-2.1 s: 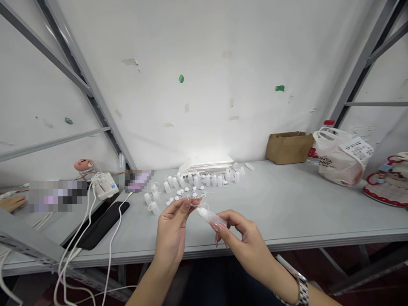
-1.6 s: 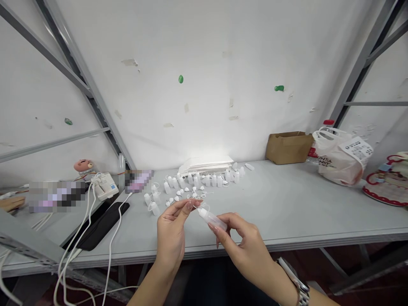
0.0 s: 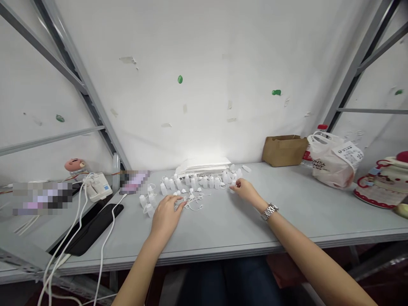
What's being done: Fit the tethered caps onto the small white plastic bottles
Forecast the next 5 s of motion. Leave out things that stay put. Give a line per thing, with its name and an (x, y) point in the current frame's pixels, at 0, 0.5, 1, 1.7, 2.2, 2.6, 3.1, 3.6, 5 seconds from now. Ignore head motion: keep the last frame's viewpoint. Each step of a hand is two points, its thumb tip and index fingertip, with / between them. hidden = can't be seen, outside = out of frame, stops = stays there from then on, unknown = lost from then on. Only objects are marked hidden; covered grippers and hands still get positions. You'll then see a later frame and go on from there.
small white plastic bottle with tethered cap: (230, 186) (221, 196) stops
small white plastic bottle: (246, 168) (246, 168) (247, 169) (227, 197) (223, 204) (222, 205) (222, 207) (211, 210) (214, 217)
thin white tethered cap: hidden hidden hidden (188, 206) (183, 203) (186, 203) (172, 194) (200, 202) (204, 211)
left hand: (184, 200)/(183, 199) (180, 202)/(179, 200) (181, 204)/(181, 201) (182, 206)/(184, 208) (179, 201)/(183, 203) (182, 204)/(184, 201) (173, 191)/(172, 184) (201, 206)/(204, 198) (204, 207)/(206, 206)
right hand: (231, 185)/(234, 186) (248, 172)/(249, 170) (246, 170)/(249, 167) (229, 197)/(228, 199) (224, 205)/(222, 204) (221, 208)/(220, 206) (222, 209)/(220, 207) (213, 214)/(210, 210) (213, 223)/(211, 214)

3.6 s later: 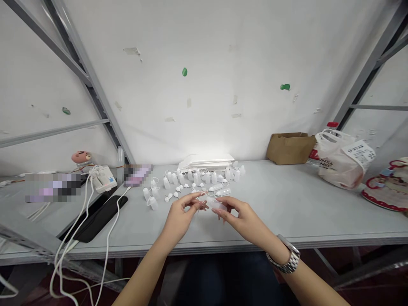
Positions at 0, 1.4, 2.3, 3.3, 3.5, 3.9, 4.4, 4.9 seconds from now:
small white plastic bottle: (215, 205) (215, 211) (216, 216) (214, 217) (210, 215) (211, 215) (210, 215) (213, 211)
thin white tethered cap: (202, 197) (206, 206) (207, 209) (204, 210) (205, 207) (203, 211) (203, 215) (204, 208)
left hand: (203, 201)/(206, 193) (206, 202)/(208, 201) (207, 205)/(209, 206) (203, 206)/(210, 207) (202, 204)/(207, 204) stops
right hand: (215, 210)/(212, 205) (215, 219)/(214, 209) (213, 218)/(218, 227) (217, 213)/(218, 230) (215, 209)/(209, 224) (210, 220)/(209, 220) (215, 209)/(212, 228) (213, 212)/(211, 219)

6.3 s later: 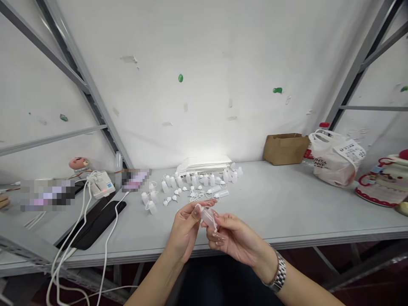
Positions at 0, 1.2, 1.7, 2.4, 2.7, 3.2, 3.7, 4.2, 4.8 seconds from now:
small white plastic bottle: (208, 218) (211, 203) (209, 206) stops
thin white tethered cap: (200, 209) (203, 197) (201, 202) (197, 199) (195, 198) (201, 201) (204, 204) (205, 206) (200, 204)
white nozzle cap: (166, 202) (167, 199) (188, 196) (199, 204) (198, 203) (199, 203) (200, 204) (201, 206) (198, 202)
left hand: (201, 204)/(208, 206) (167, 201)/(171, 201) (184, 191)/(186, 189) (195, 197)/(195, 192) (197, 199)/(198, 196) (198, 200)/(197, 198) (198, 202)/(197, 200) (200, 204)/(199, 202) (195, 199)/(196, 198)
right hand: (214, 215)/(212, 226) (211, 206)/(207, 205) (208, 209)/(205, 207) (207, 217)/(204, 205) (209, 222)/(203, 210) (215, 204)/(209, 215) (216, 202)/(210, 225) (216, 203)/(213, 228) (210, 212)/(208, 211)

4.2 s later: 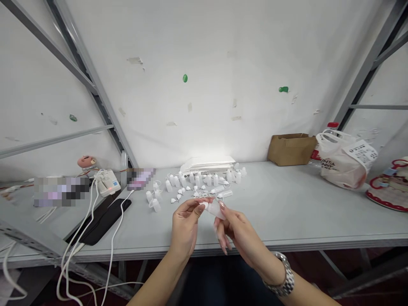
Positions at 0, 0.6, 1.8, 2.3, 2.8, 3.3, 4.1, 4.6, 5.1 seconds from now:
small white plastic bottle: (215, 210) (212, 208) (213, 207) (212, 208) (211, 218) (218, 205) (217, 211) stops
thin white tethered cap: (208, 206) (203, 204) (205, 205) (203, 210) (205, 226) (208, 204) (200, 205) (196, 203) (195, 203)
white nozzle cap: (205, 206) (201, 202) (203, 203) (204, 203) (205, 206) (212, 194) (204, 206) stops
left hand: (204, 203)/(203, 202) (199, 199)/(200, 197) (201, 199)/(200, 199) (201, 199)/(201, 198) (205, 201)/(204, 200) (201, 216)/(215, 210) (195, 201)/(198, 199) (193, 194)/(198, 195) (194, 197)/(198, 195)
right hand: (220, 203)/(216, 228) (214, 212)/(212, 211) (211, 211)/(213, 210) (211, 214)/(212, 210) (217, 215)/(216, 232) (223, 201)/(219, 218) (219, 217)/(219, 215) (219, 221)/(217, 214) (219, 222)/(216, 214)

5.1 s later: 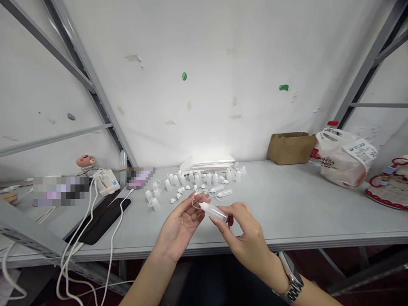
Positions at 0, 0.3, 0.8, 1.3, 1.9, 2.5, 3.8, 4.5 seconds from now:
small white plastic bottle: (215, 212) (215, 213) (214, 216) (214, 216) (214, 210) (240, 187) stops
thin white tethered cap: (194, 202) (195, 202) (196, 204) (199, 204) (200, 200) (233, 183) stops
white nozzle cap: (203, 206) (204, 206) (203, 207) (204, 207) (204, 202) (234, 185) stops
small white plastic bottle: hidden hidden hidden hidden hidden hidden (251, 172) (234, 193)
left hand: (194, 196)/(198, 194) (194, 197)/(197, 195) (195, 197)/(202, 198) (199, 200)/(206, 199) (199, 196)/(204, 196) (183, 203)/(183, 201) (186, 206)/(187, 208) (187, 200)/(189, 202)
right hand: (218, 221)/(216, 213) (219, 220)/(215, 213) (217, 224)/(214, 215) (217, 224)/(214, 217) (216, 217)/(214, 209) (244, 188)/(244, 189) (251, 171)/(254, 169) (237, 194)/(235, 191)

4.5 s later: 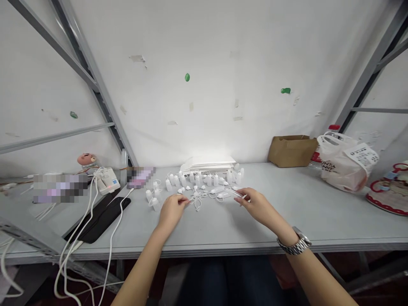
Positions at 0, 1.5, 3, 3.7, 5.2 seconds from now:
small white plastic bottle: (235, 195) (223, 199) (213, 215) (214, 212) (216, 215)
thin white tethered cap: (193, 201) (193, 199) (209, 203) (207, 201) (211, 203)
left hand: (187, 200)/(189, 203) (192, 193)/(192, 197) (206, 203)/(205, 198) (203, 201)/(207, 201) (207, 203)/(213, 204)
right hand: (237, 196)/(236, 193) (226, 204)/(224, 199) (215, 225)/(212, 216) (218, 222)/(214, 210) (216, 222)/(213, 218)

